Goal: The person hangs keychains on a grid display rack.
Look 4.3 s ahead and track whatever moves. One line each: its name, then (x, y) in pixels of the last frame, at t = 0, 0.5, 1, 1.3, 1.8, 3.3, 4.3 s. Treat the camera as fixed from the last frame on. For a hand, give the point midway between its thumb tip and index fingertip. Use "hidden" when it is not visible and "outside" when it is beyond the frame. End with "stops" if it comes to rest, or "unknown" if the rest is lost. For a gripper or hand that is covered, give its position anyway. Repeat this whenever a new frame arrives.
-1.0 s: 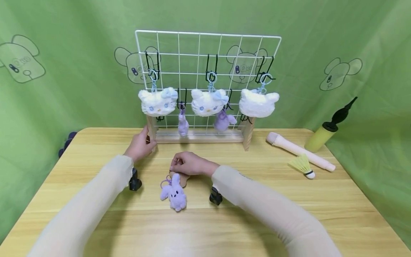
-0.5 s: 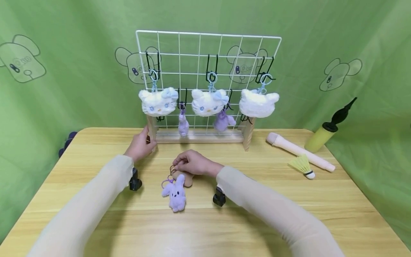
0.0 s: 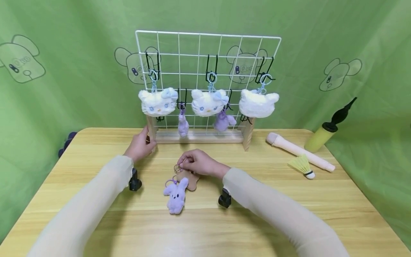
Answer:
brown plush keychain with orange bead: (189, 179) (191, 181) (189, 179) (188, 175) (182, 168) (160, 142) (161, 137)
right hand: (191, 165) (195, 162) (197, 158) (197, 154) (194, 147) (173, 122) (178, 130)

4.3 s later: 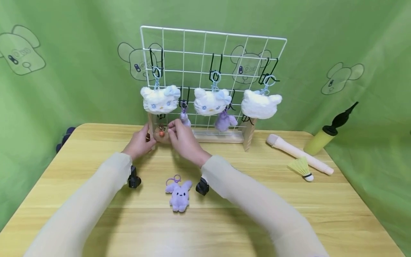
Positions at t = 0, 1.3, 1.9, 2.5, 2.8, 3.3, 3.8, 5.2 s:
purple plush bunny keychain: (180, 197) (180, 197) (180, 197) (180, 192) (179, 191) (184, 183) (188, 180) (245, 146)
right hand: (179, 128) (183, 176) (185, 176) (189, 164) (192, 166) (201, 161) (206, 155) (266, 126)

